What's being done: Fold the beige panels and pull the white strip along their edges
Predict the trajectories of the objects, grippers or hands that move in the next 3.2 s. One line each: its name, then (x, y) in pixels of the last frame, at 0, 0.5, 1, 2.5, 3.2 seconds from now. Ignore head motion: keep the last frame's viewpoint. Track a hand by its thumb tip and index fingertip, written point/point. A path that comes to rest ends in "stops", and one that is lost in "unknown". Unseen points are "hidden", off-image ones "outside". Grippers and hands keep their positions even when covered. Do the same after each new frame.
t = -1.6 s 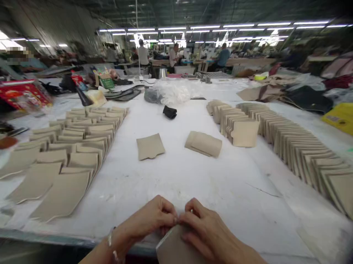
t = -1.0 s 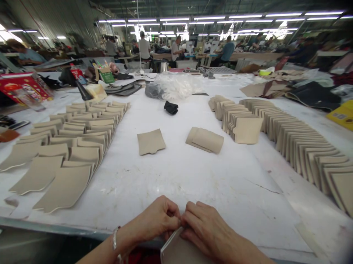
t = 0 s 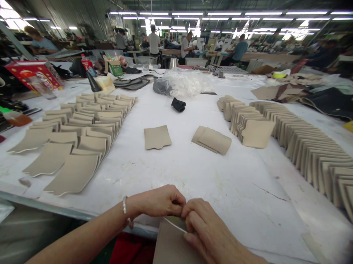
beige panel: (175, 244) (175, 245) (176, 250) (190, 259) (195, 263)
left hand: (185, 215)/(175, 218) (169, 222)/(169, 234) (175, 225)/(179, 237) (185, 229)/(191, 239) (193, 233)/(192, 245)
right hand: (190, 234)/(190, 242) (190, 224)/(187, 231) (191, 225)/(189, 234) (201, 236)/(201, 239) (198, 239)/(202, 243)

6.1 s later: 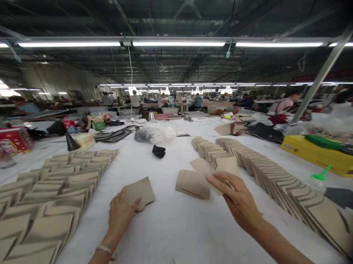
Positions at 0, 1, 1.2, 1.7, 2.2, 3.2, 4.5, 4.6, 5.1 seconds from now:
beige panel: (208, 175) (204, 187) stops
beige panel: (139, 194) outside outside outside outside outside outside outside outside
left hand: (137, 198)/(126, 189) outside outside outside outside outside outside outside outside
right hand: (220, 190)/(206, 180) outside outside outside outside outside outside outside outside

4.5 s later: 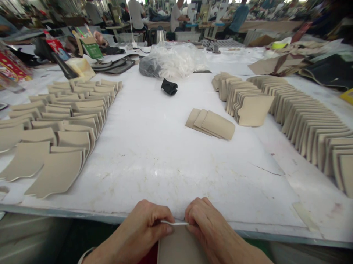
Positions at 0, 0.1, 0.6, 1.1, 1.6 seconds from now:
beige panel: (180, 245) (180, 244) (191, 241) (196, 242) (202, 244)
left hand: (170, 229)/(172, 240) (170, 229)/(174, 238) (183, 221)/(189, 233) (182, 221)/(186, 233) (195, 226)/(195, 241)
right hand: (197, 223)/(193, 238) (197, 223)/(192, 236) (197, 228)/(193, 222) (197, 230)/(199, 227) (204, 235)/(208, 233)

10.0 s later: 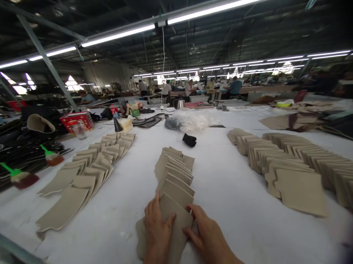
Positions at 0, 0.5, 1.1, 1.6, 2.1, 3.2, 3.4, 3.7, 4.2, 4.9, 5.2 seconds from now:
fanned stack of beige panels: (172, 189) (171, 199) stops
beige panel: (174, 227) (191, 253) outside outside outside outside outside outside outside outside outside
left hand: (167, 210)/(159, 192) (172, 222)/(173, 211) outside outside outside outside outside outside outside outside outside
right hand: (190, 231)/(185, 211) (210, 226)/(215, 235) outside outside outside outside outside outside outside outside outside

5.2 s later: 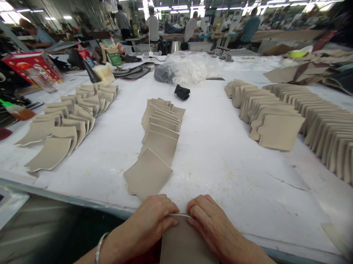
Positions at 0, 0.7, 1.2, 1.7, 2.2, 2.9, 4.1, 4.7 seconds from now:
beige panel: (183, 241) (184, 243) (186, 242) (189, 245) (186, 242) (190, 247) (186, 246) (184, 258)
left hand: (176, 221)/(177, 227) (176, 216)/(171, 232) (179, 212)/(180, 221) (182, 214)/(181, 223) (155, 193)/(165, 188) (187, 217)/(184, 226) (174, 226)/(179, 224) (174, 246)/(180, 250)
right hand: (191, 216)/(189, 224) (190, 217)/(191, 227) (192, 215)/(194, 225) (192, 216)/(194, 225) (192, 215)/(195, 226) (193, 214)/(196, 225) (195, 221)/(198, 233) (196, 234)/(194, 248)

